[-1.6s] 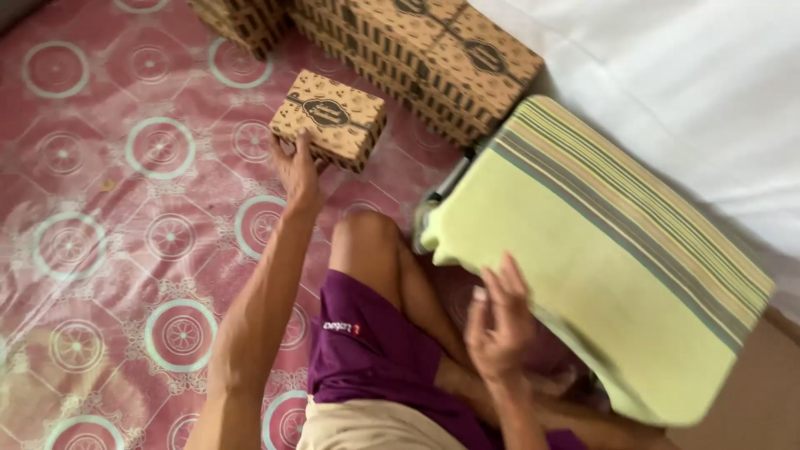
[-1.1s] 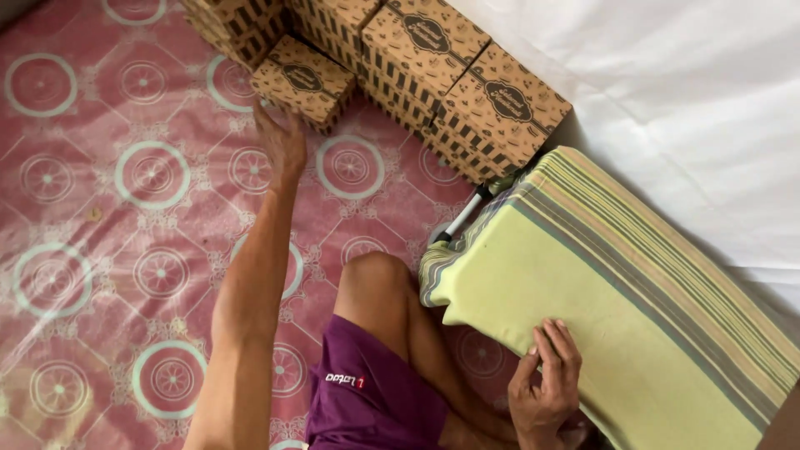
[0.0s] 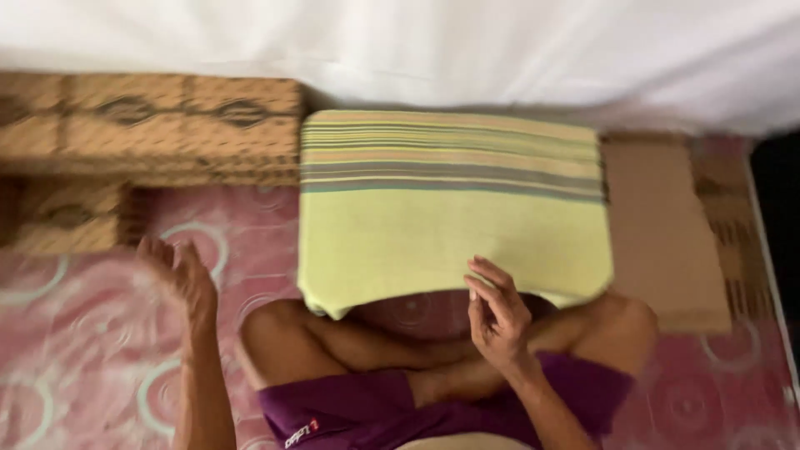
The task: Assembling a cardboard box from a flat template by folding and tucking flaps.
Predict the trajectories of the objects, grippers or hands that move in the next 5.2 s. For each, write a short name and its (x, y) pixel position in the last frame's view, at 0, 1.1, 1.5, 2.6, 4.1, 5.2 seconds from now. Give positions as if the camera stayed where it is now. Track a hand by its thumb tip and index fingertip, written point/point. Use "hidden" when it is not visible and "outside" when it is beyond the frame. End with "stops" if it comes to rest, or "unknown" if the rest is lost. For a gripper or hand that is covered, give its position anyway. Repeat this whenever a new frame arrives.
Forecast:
flat printed cardboard box template: (658, 228) (658, 228) (637, 222) (613, 229) (612, 230) (705, 249)
left hand: (184, 246)/(152, 237) (486, 245)/(494, 241) (483, 241)/(491, 237) (479, 234)/(487, 226) (612, 294)/(632, 268) (676, 316)/(687, 292)
right hand: (473, 292)/(465, 279) (656, 300)/(678, 289) (651, 296)/(654, 291) (680, 287)/(684, 288) (677, 271)/(675, 275) outside

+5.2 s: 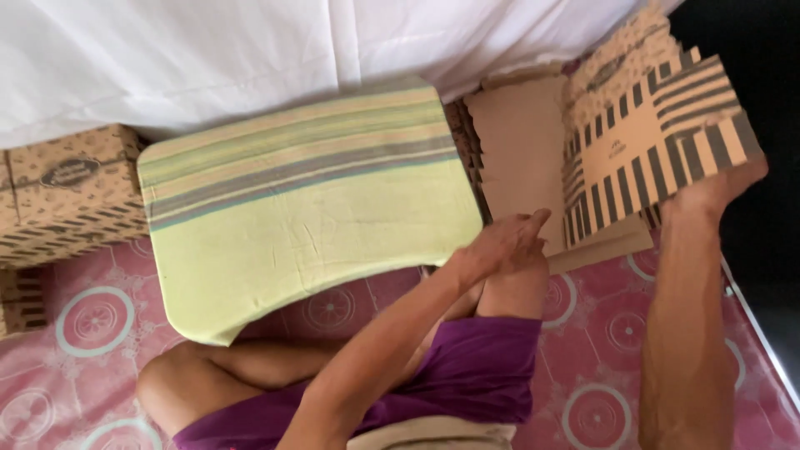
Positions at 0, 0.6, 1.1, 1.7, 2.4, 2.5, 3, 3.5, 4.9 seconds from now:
flat printed cardboard box template: (638, 140) (518, 157) (333, 207) (245, 194) (220, 232) (216, 243) (234, 234) (250, 229) (248, 230)
left hand: (541, 246)/(545, 217) (512, 265)/(484, 206) (279, 249)/(293, 249) (135, 258)/(138, 246) outside/(4, 234) outside/(9, 255) (97, 259)/(104, 230) (166, 239)/(170, 229) (233, 199)/(200, 219)
right hand: (716, 129)/(710, 142) (590, 173)/(607, 165) (436, 140)/(438, 135) (371, 128)/(354, 46) (379, 168)/(359, 138) (377, 163)/(366, 145) (388, 172)/(372, 163) (385, 186)/(374, 166) (395, 165)/(375, 154)

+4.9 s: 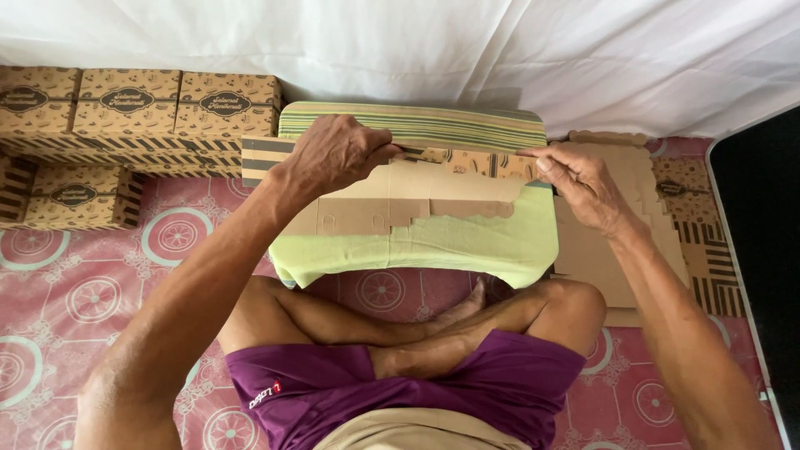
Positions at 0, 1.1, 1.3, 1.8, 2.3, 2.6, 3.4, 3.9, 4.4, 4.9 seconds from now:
flat printed cardboard box template: (398, 179) (397, 182) (398, 178) (402, 201) (407, 204) (407, 199) (413, 192) stops
left hand: (400, 150)/(364, 158) (399, 160)/(397, 152) (402, 160)/(397, 151) (402, 216)/(405, 188) (402, 225)/(409, 203) (394, 229)/(406, 199) (330, 203)/(346, 182) (402, 236)/(414, 184) (406, 218)/(437, 194) (422, 238)/(434, 195)
right hand: (543, 162)/(522, 151) (534, 180)/(523, 172) (535, 176)/(525, 170) (504, 229)/(503, 227) (507, 234)/(488, 220) (505, 233)/(487, 220) (509, 226)/(491, 214) (513, 226)/(492, 214) (510, 225)/(488, 215) (519, 235)/(500, 221)

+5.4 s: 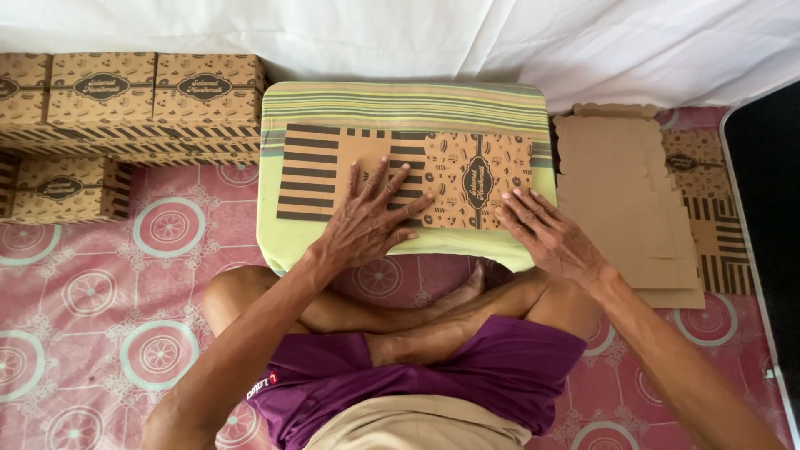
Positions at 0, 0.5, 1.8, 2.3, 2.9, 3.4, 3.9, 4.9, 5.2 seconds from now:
left hand: (418, 234)/(432, 197) (433, 204)/(427, 165) (525, 137)/(511, 139) (466, 131)/(466, 123) (349, 123)/(345, 125) (361, 159)/(366, 126) (411, 173)/(411, 144) (426, 180)/(442, 145) (309, 184)/(315, 137)
right hand: (519, 226)/(496, 211) (477, 202)/(482, 179) (446, 190)/(453, 158) (447, 189)/(456, 158) (445, 193)/(451, 154) (433, 205)/(440, 155) (440, 195)/(439, 151) (448, 184)/(441, 150) (447, 185)/(443, 149)

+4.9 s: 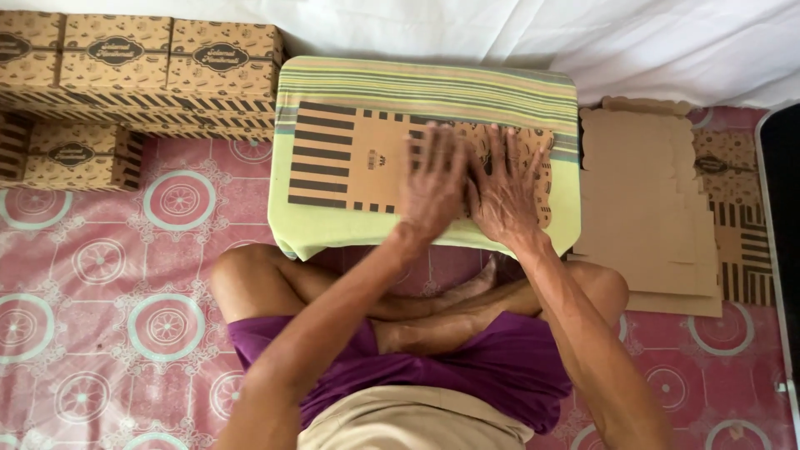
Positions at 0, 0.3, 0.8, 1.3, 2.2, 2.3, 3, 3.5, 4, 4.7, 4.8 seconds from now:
left hand: (444, 172)/(464, 136) (323, 168)/(332, 120) (447, 173)/(456, 137) (338, 146)/(310, 107) (376, 144)/(369, 100) (343, 142)/(329, 101) (329, 148)/(323, 111) stops
right hand: (467, 177)/(463, 141) (466, 178)/(464, 140) (471, 176)/(467, 138) (470, 186)/(489, 139) (483, 180)/(488, 140) (482, 181)/(487, 140) (384, 171)/(402, 126) (490, 171)/(524, 133) (468, 179)/(480, 138) (437, 199)/(443, 161) (471, 207)/(476, 168)

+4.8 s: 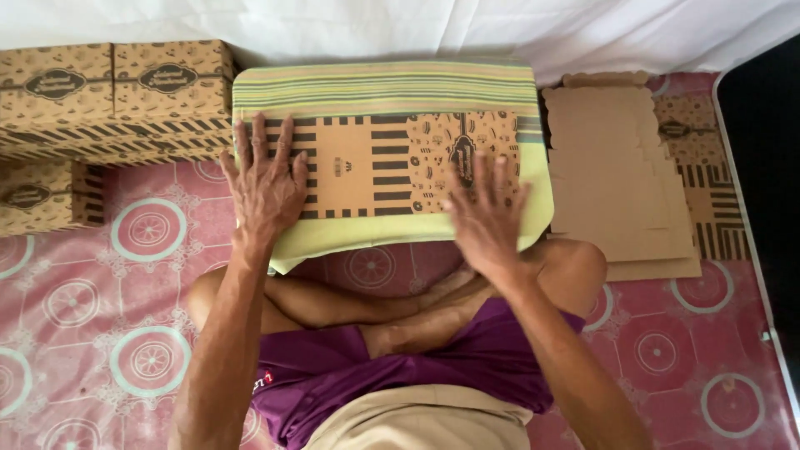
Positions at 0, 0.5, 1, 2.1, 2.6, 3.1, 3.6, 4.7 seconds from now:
left hand: (302, 158)/(289, 121) (300, 157)/(286, 122) (299, 153)/(286, 118) (348, 188)/(347, 154) (359, 146)/(358, 104) (307, 139)/(273, 115) (377, 152)/(365, 112) (323, 160)/(295, 116)
right hand: (448, 202)/(449, 162) (505, 192)/(525, 152) (412, 172)/(421, 127) (417, 170)/(422, 128) (431, 165)/(425, 127) (429, 168)/(425, 129) (429, 165)/(423, 126) (429, 167)/(424, 134)

